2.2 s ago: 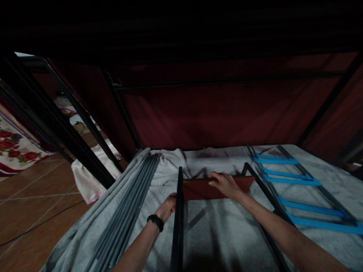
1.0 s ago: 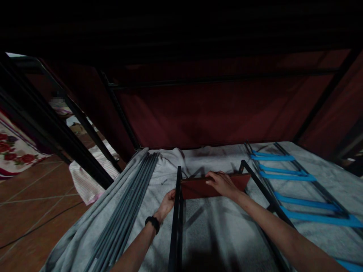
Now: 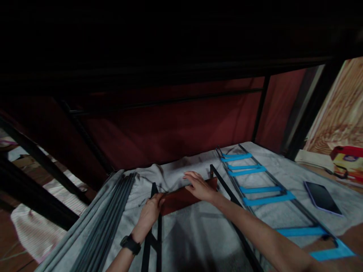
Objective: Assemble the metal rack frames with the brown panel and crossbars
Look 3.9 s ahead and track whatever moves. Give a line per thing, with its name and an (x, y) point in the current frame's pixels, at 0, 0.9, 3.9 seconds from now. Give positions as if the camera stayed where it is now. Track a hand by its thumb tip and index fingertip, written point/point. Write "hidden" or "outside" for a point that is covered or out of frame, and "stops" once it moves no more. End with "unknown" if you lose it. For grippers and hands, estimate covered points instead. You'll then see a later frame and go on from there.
left hand: (163, 200)/(166, 196) (163, 198)/(165, 196) (215, 183)/(216, 176)

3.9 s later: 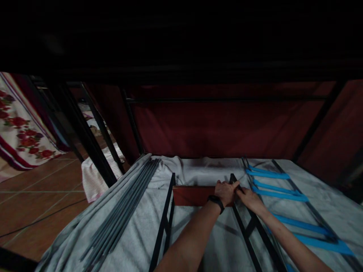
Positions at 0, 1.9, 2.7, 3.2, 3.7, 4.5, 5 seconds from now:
black metal side frame: (253, 222) (250, 227) (250, 229) (250, 228) (263, 232) (253, 219) (253, 219)
small metal screw: hidden hidden (153, 190) (225, 187) (245, 188) (249, 187) (247, 185)
left hand: (236, 193)/(238, 185) (162, 189)/(165, 189) (159, 189)/(159, 193) (229, 186)/(225, 187) (247, 188)/(244, 188) (239, 189)/(242, 183) (239, 188)/(238, 179)
right hand: (238, 192)/(235, 190) (236, 192)/(235, 185) (235, 192)/(235, 185) (238, 191)/(235, 181) (250, 187)/(243, 186) (255, 183)/(250, 185) (252, 182)/(248, 184)

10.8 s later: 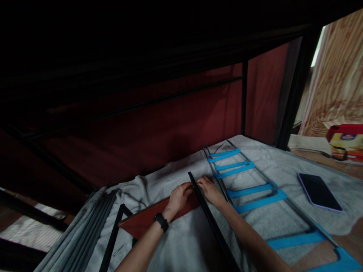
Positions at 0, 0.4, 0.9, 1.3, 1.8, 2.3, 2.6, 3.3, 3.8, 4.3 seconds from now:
brown rectangular panel: (158, 214) (158, 213) (160, 213) (159, 212) (160, 212) (164, 209) (165, 207) stops

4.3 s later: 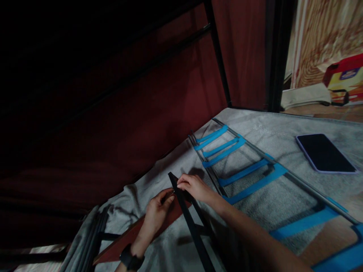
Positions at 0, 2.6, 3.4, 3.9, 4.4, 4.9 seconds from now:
brown rectangular panel: (137, 233) (149, 228) stops
right hand: (179, 185)/(177, 186) (175, 186)/(180, 195) stops

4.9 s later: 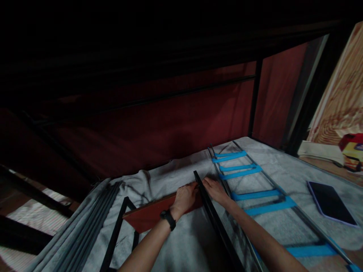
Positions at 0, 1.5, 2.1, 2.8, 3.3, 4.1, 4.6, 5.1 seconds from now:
brown rectangular panel: (162, 210) (168, 212) (168, 212) (169, 213) (170, 212) stops
right hand: (203, 181)/(203, 187) (202, 204)/(203, 201) (154, 223)/(152, 214) (134, 222)/(126, 214) (132, 222)/(129, 216) (132, 222)/(126, 217) (132, 222)/(126, 218) (131, 222)/(125, 220)

